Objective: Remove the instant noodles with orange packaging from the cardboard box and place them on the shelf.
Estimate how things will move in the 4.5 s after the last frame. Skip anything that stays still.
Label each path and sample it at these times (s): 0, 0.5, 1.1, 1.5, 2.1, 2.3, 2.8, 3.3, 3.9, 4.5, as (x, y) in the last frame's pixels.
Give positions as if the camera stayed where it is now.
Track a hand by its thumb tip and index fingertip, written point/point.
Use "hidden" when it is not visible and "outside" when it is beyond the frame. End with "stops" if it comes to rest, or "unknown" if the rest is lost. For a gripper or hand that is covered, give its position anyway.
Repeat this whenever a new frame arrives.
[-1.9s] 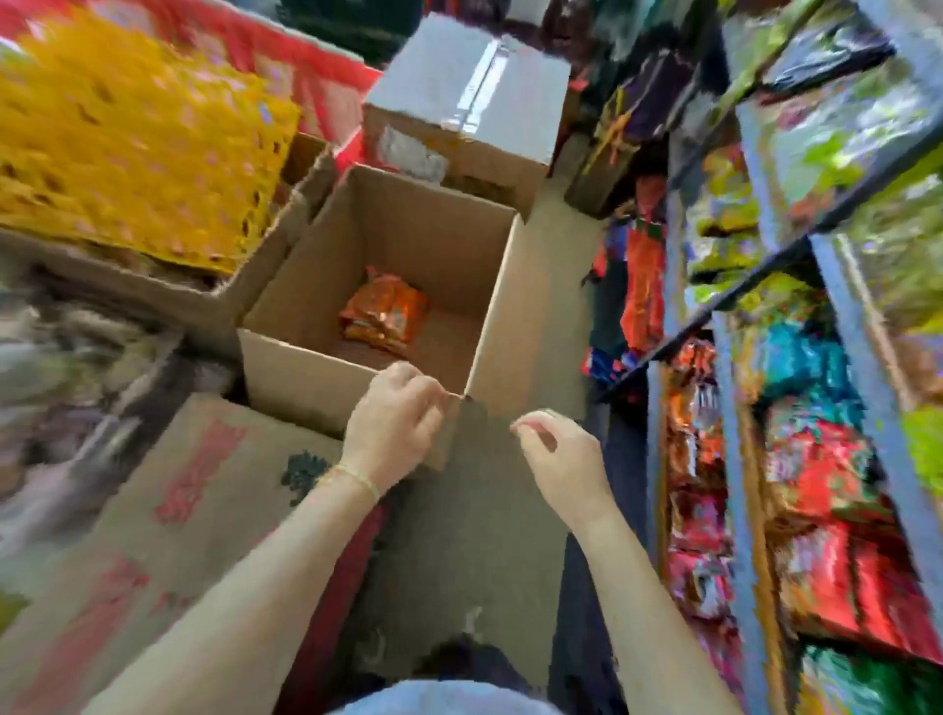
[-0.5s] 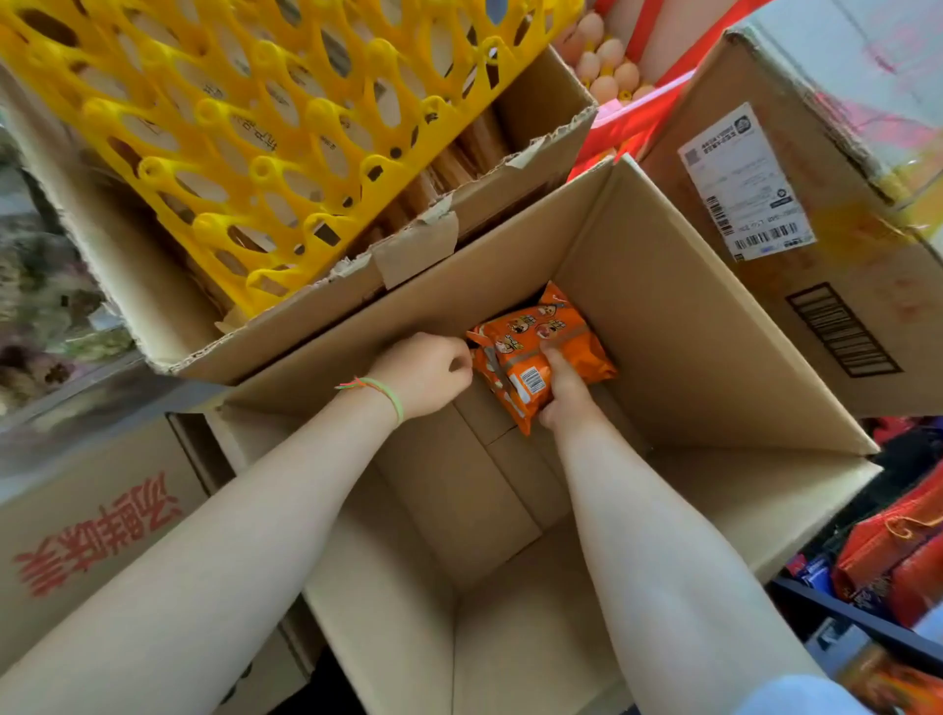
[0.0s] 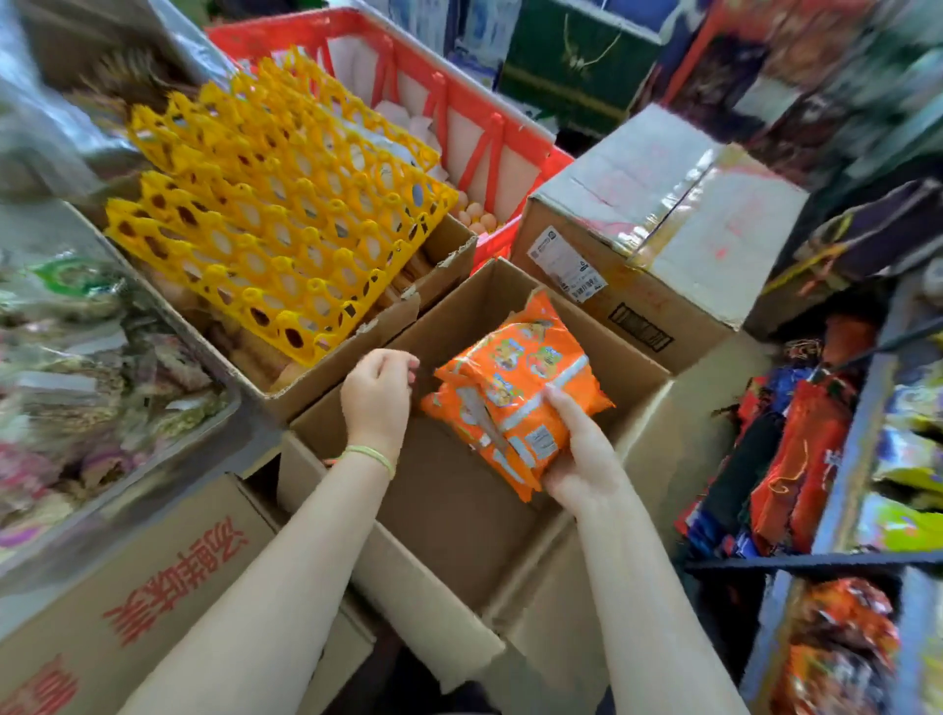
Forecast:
orange instant noodle packet: (540, 539) outside hidden hidden hidden hidden hidden hidden hidden hidden
orange instant noodle packet: (518, 513) outside hidden hidden hidden hidden hidden hidden hidden hidden
left hand: (400, 356)/(418, 361) outside unknown

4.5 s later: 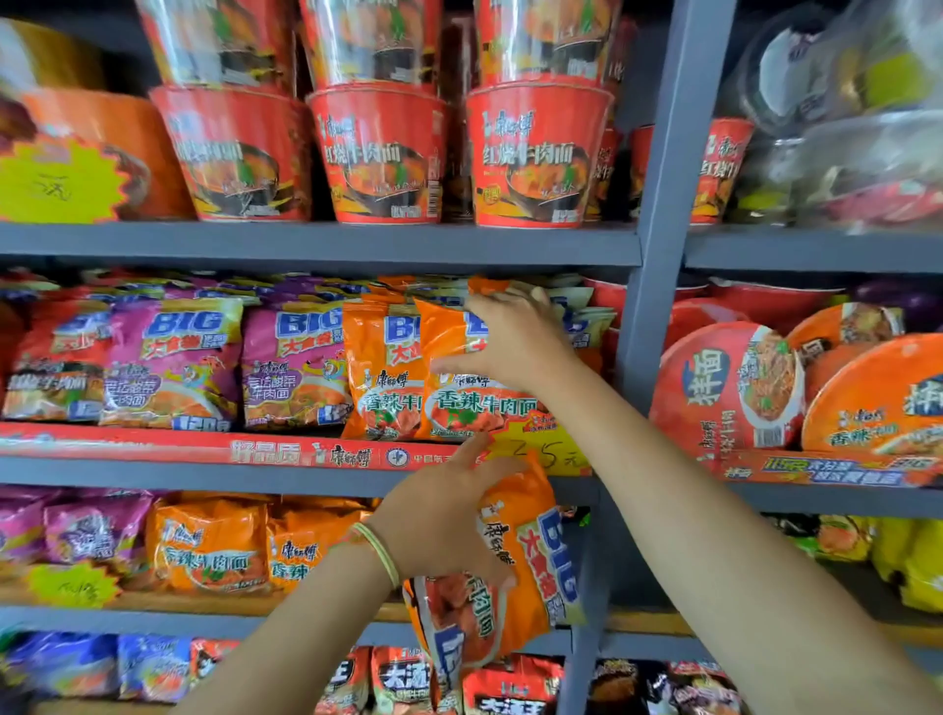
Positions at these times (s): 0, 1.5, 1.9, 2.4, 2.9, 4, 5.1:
orange instant noodle packet: (494, 369) (533, 378) stops
orange instant noodle packet: (494, 568) (345, 447) (373, 360) (389, 370) (400, 372) stops
left hand: (512, 580)/(532, 455) (326, 481)/(334, 408) (356, 403)/(340, 377) (339, 460)/(328, 439) (354, 420)/(338, 419) (359, 309)/(341, 292) (495, 387)/(468, 320)
right hand: (430, 367)/(464, 311) (285, 446)/(318, 365) (303, 340)/(383, 297) (335, 346)/(407, 309) (366, 364)/(384, 299) (361, 379)/(388, 312) (546, 328)/(539, 335)

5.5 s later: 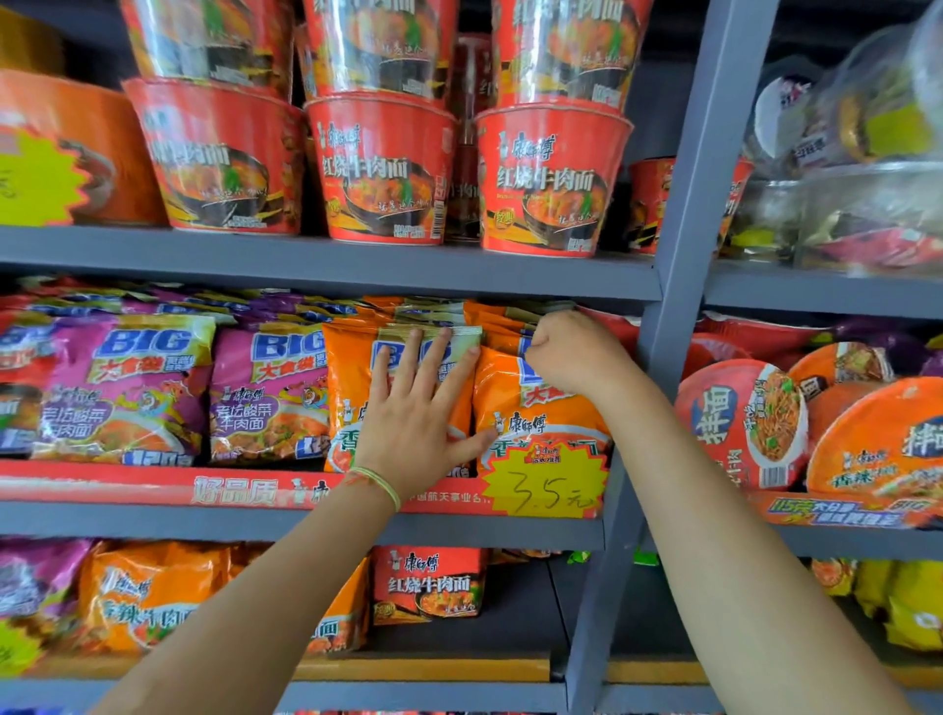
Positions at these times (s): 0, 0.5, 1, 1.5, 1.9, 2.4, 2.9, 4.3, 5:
left hand: (497, 426)/(468, 348) (497, 427)/(468, 346) (499, 432)/(470, 346) (485, 404)/(463, 339) (447, 398)/(422, 341) (448, 397)/(416, 335) (503, 402)/(491, 353) (566, 320)/(544, 337) (411, 360)/(388, 316)
right hand: (539, 348)/(552, 363) (526, 348)/(546, 359) (523, 329)/(523, 353) (519, 300)/(529, 338) (533, 322)/(545, 342) (486, 397)/(518, 340) (517, 399)/(550, 355) (509, 421)/(546, 367) (497, 404)/(510, 354)

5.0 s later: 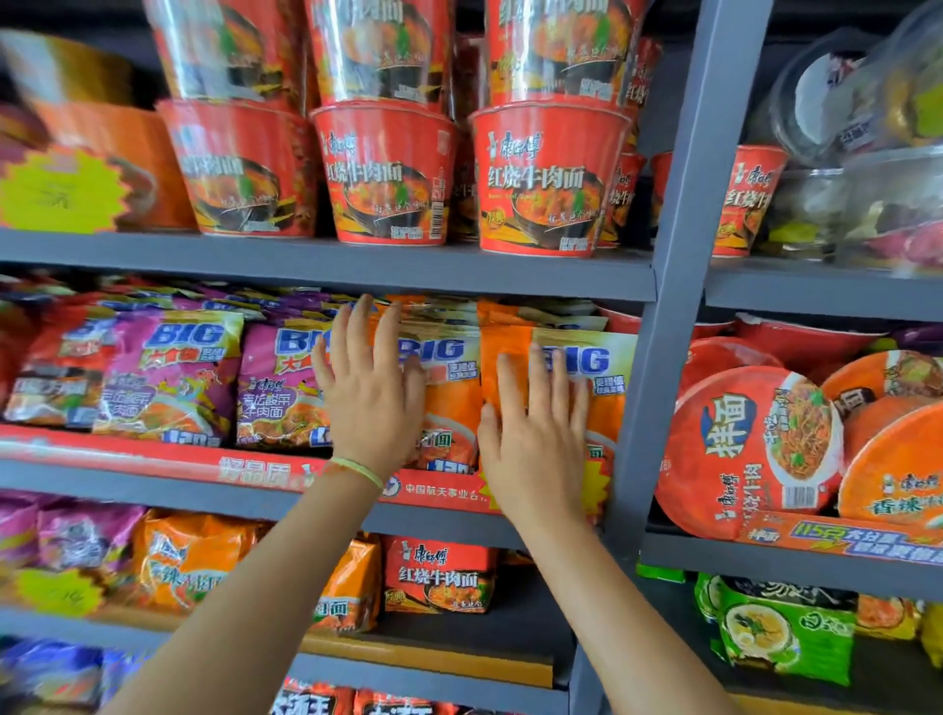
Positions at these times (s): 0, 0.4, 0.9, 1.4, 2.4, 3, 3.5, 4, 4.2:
purple instant noodle packet: (284, 386) (284, 386) (296, 385) (262, 381) (262, 384) (268, 384) (292, 387) stops
left hand: (409, 357)/(387, 314) (298, 384)/(305, 370) (221, 372)/(226, 326) (220, 380)/(213, 319) (220, 317)/(197, 337) (221, 315)/(214, 328) (247, 374)/(223, 308) (220, 362)/(213, 321) (205, 354)/(211, 319)
right hand: (490, 403)/(508, 353) (382, 395)/(399, 353) (302, 329)/(307, 317) (271, 311)/(267, 320) (273, 319)/(289, 338) (272, 309)/(294, 309) (259, 325)/(299, 309) (231, 389)/(301, 305) (223, 387)/(295, 312)

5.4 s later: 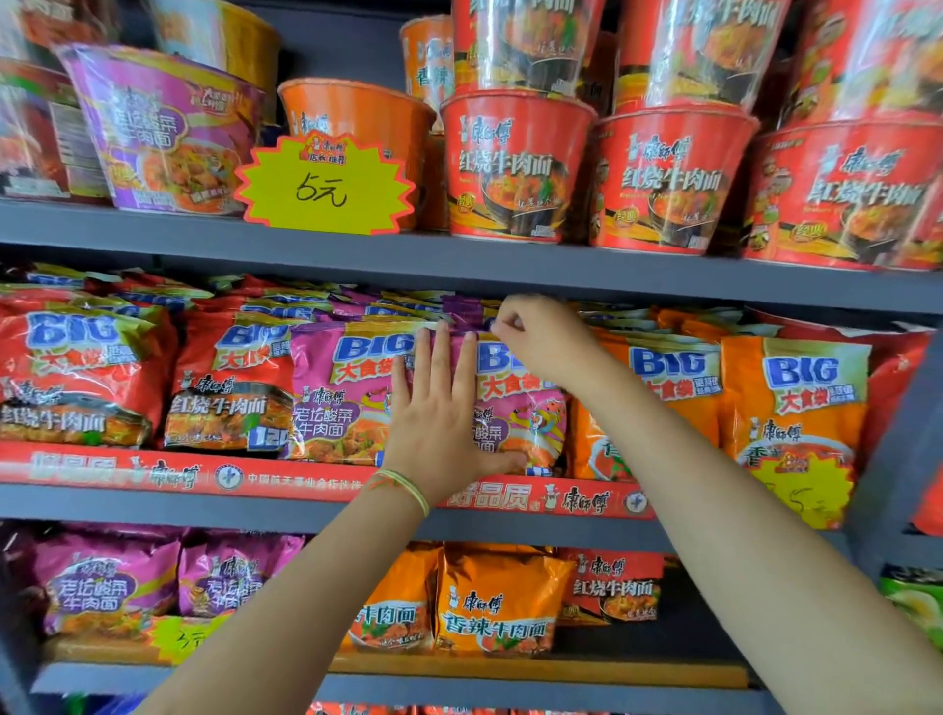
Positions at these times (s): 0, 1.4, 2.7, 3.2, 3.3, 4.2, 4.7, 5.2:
left hand: (529, 455)/(467, 337) (569, 470)/(544, 343) (523, 338)/(524, 336) (531, 312)/(507, 322) (562, 338)/(521, 324) (422, 447)/(392, 348) (290, 330)/(289, 336) (361, 359)/(341, 324)
right hand: (494, 320)/(501, 333) (562, 326)/(551, 329) (553, 347)/(554, 349) (557, 332)/(564, 336) (559, 333)/(564, 336) (412, 331)/(425, 308) (372, 313)/(377, 323) (391, 312)/(417, 308)

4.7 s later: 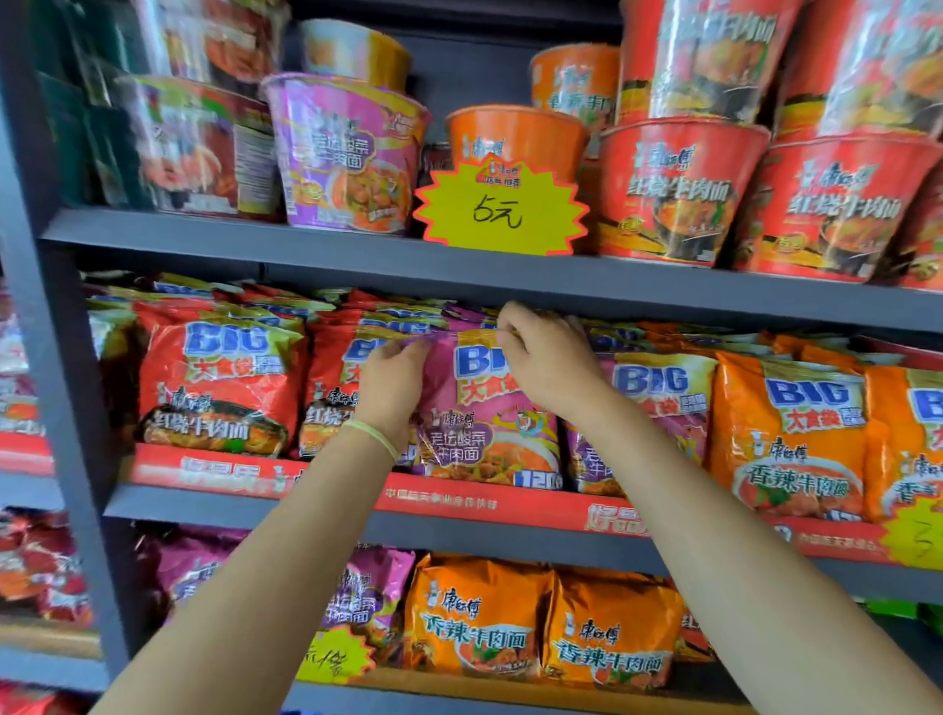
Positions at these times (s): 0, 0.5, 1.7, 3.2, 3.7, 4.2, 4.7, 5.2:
left hand: (423, 344)/(425, 350) (496, 375)/(471, 339) (630, 449)/(578, 358) (661, 462)/(579, 356) (662, 431)/(617, 358) (592, 421)/(542, 363) (602, 423)/(546, 354) (561, 427)/(525, 361)
right hand: (506, 330)/(509, 340) (518, 329)/(537, 325) (601, 338)/(597, 332) unknown

